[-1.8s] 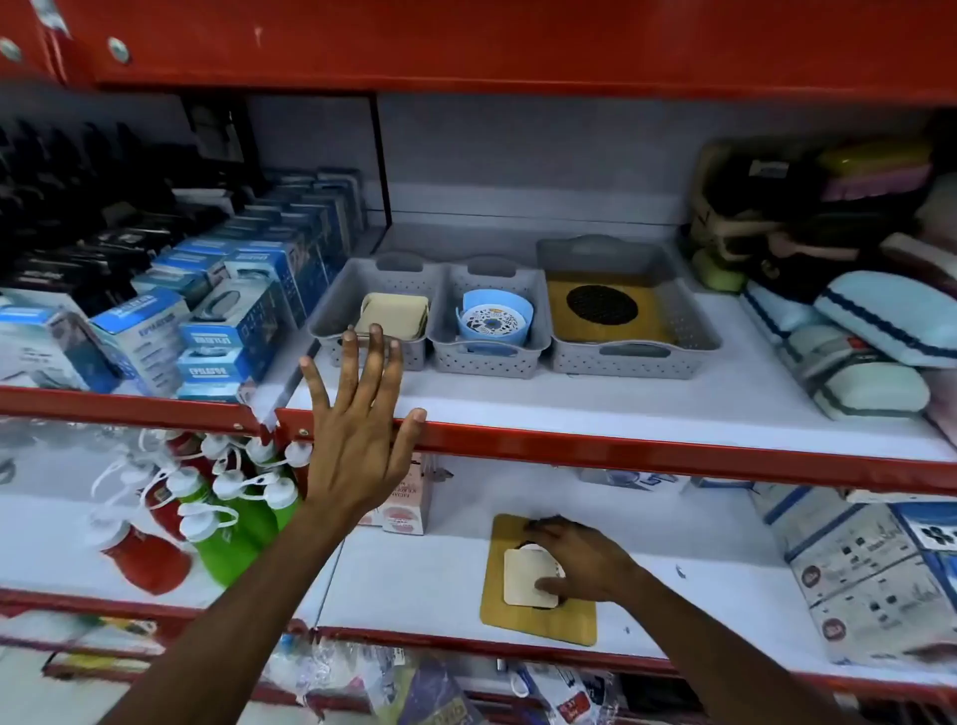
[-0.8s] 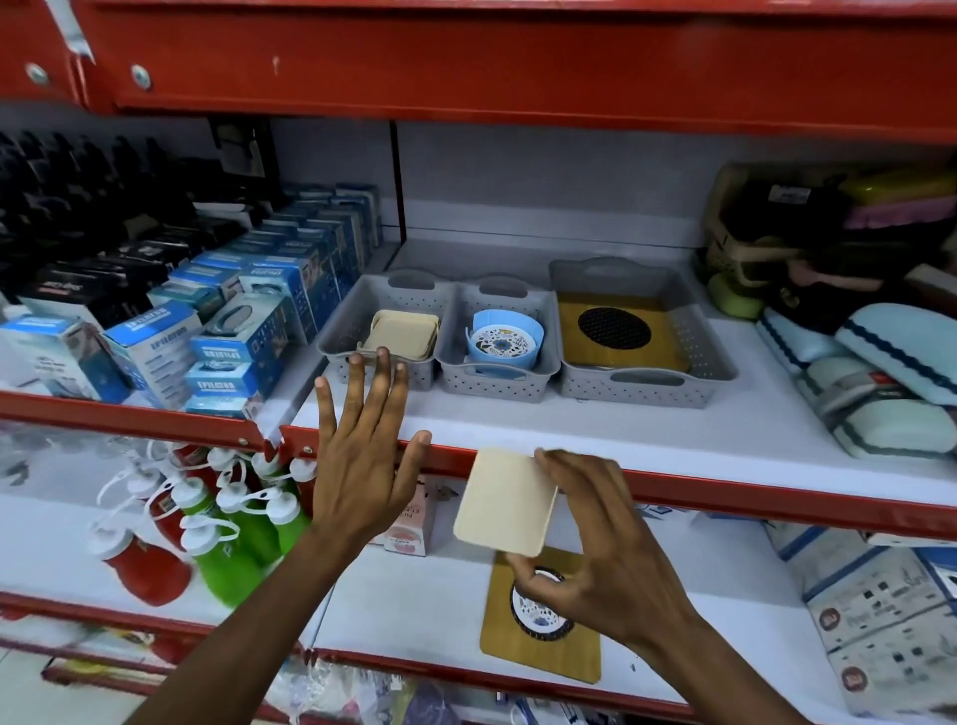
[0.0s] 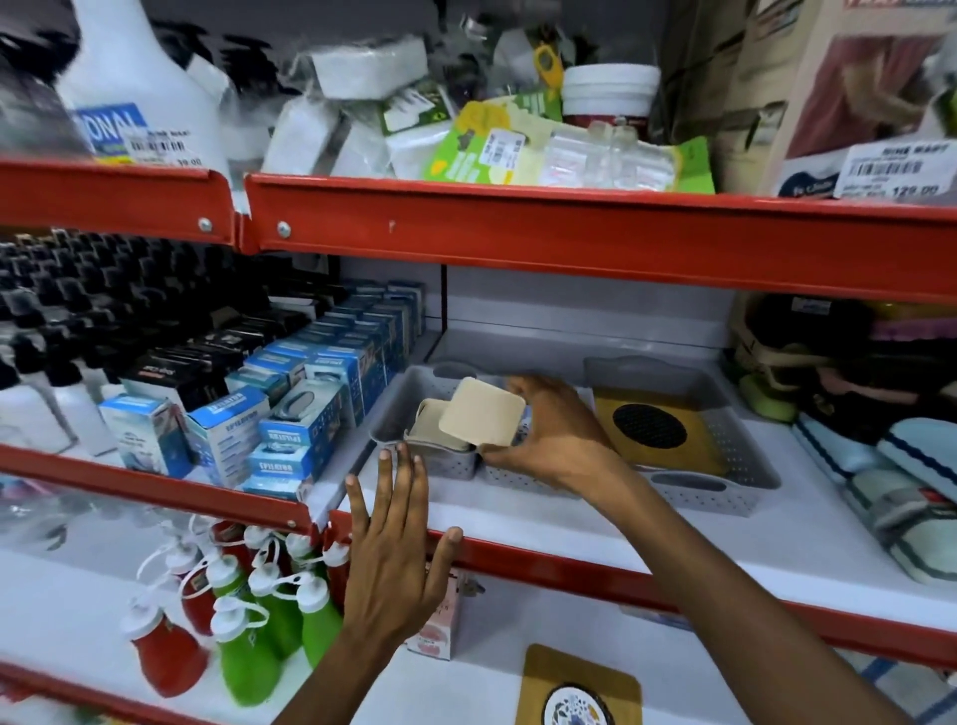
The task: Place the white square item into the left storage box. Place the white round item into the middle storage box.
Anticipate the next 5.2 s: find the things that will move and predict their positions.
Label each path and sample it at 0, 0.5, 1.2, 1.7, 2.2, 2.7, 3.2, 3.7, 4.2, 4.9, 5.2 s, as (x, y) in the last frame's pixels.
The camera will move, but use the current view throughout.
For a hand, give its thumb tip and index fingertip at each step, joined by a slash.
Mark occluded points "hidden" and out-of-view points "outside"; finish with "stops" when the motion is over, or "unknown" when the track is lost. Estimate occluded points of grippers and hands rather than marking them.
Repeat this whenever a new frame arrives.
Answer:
cream square coaster: (483, 414) (442, 421) stops
white round patterned coaster: (576, 713) (576, 713) (576, 713) (576, 713) (581, 721) (572, 652) (557, 514) (546, 416) (545, 428) stops
left hand: (451, 520)/(418, 456) (453, 523)/(419, 460) (450, 523)/(417, 461) (449, 520)/(414, 461) (449, 519)/(415, 460) (449, 521)/(416, 462) (449, 525)/(420, 465) (452, 523)/(422, 464) (453, 524)/(422, 463) (546, 693)/(549, 607) outside/(530, 668)
right hand: (480, 459)/(502, 400) (454, 441)/(466, 410) (541, 585)/(547, 482) outside/(562, 657) outside/(568, 677) (552, 696)/(555, 583) (529, 555)/(566, 465) (527, 434)/(561, 411) (537, 437)/(548, 413) (625, 688)/(610, 613) outside/(632, 691)

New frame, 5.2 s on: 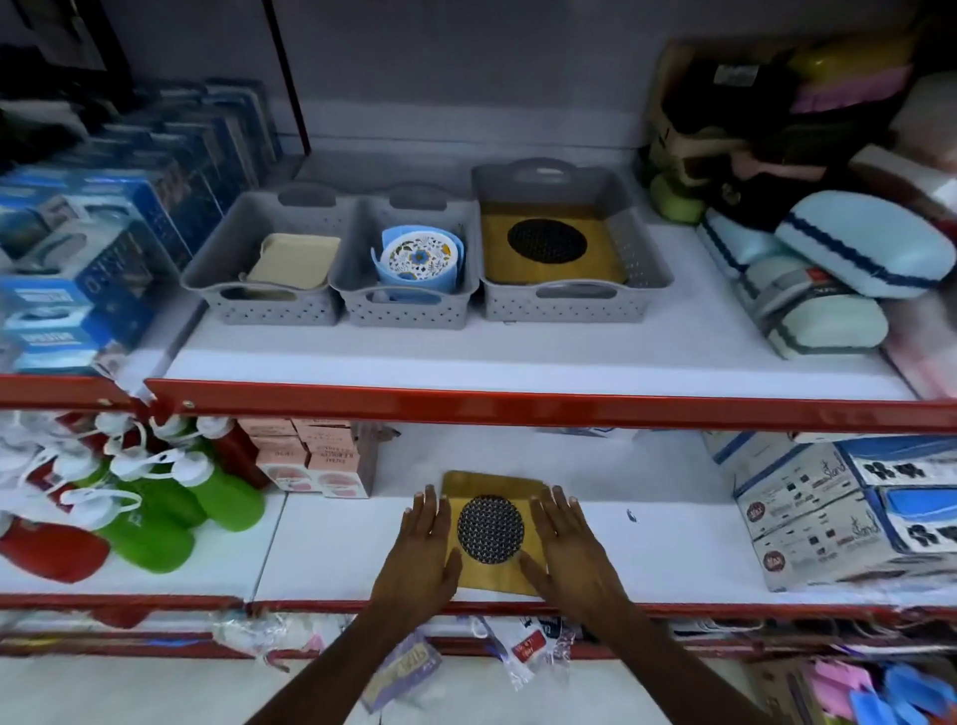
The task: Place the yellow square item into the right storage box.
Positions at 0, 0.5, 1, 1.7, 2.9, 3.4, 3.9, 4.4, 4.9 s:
yellow square mat with black mesh center: (490, 531) (492, 526) (493, 493) (518, 293) (567, 231) (562, 238) (562, 241) (557, 237) (552, 235)
left hand: (457, 544)/(440, 492) (449, 526)/(439, 507) (409, 506)/(405, 489) (458, 386)/(434, 278) (547, 244)/(549, 231) (536, 264)/(546, 244) (531, 277)/(537, 263) (531, 257)/(537, 253) (384, 231)/(410, 239)
right hand: (517, 546)/(533, 493) (530, 530)/(544, 511) (566, 498)/(583, 468) (617, 300)/(628, 269) (594, 248)/(596, 236) (597, 251)/(593, 259) (589, 276)/(585, 270) (585, 264)/(578, 260) (459, 248)/(450, 264)

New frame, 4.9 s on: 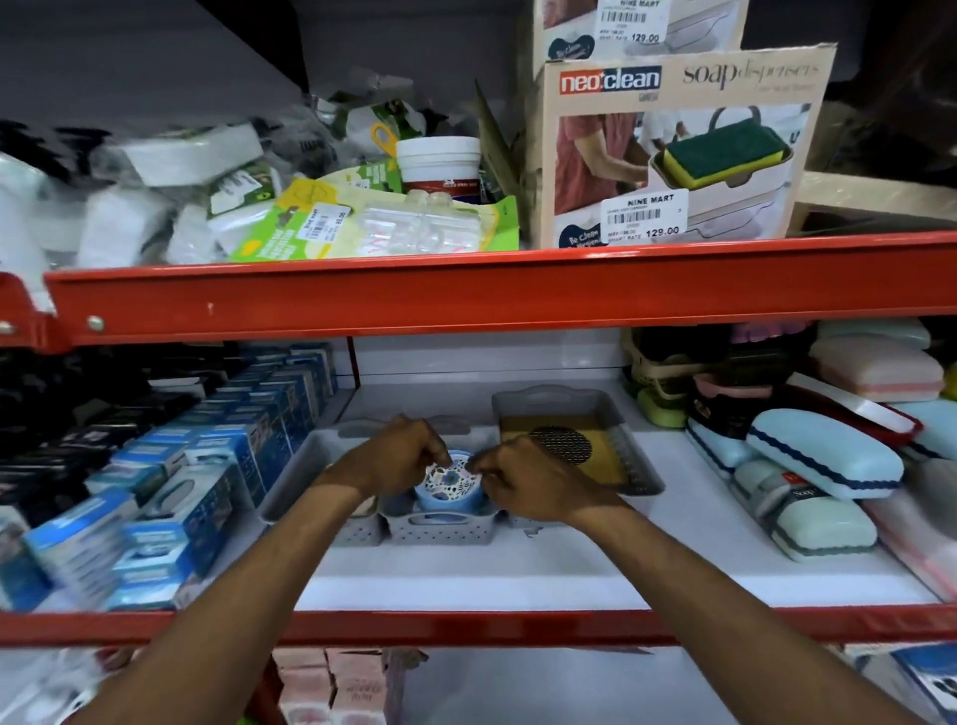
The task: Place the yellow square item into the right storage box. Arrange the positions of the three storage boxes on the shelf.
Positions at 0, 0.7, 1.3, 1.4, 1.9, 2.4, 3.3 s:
cream square coaster: (360, 502) (360, 502) (336, 491) (330, 491) (305, 520) stops
white round patterned coaster: (449, 478) (448, 482) (435, 487) (433, 487) (421, 491) stops
small gray perforated basket: (325, 487) (325, 487) (325, 487) (325, 487) (333, 490) (315, 509) (302, 539)
small gray perforated basket: (443, 490) (443, 490) (443, 490) (443, 490) (431, 482) (432, 500) (440, 531)
left hand: (422, 461)/(442, 465) (411, 492)/(436, 498) (310, 482)/(339, 488) (315, 490)/(343, 492) (317, 488)/(347, 487) (328, 550)/(358, 532) (339, 599)/(352, 583)
right hand: (483, 474)/(476, 486) (470, 479)/(489, 498) (375, 484)/(383, 503) (369, 485)/(389, 514) (390, 490)/(392, 489) (426, 547)/(412, 540) (510, 514)/(511, 498)

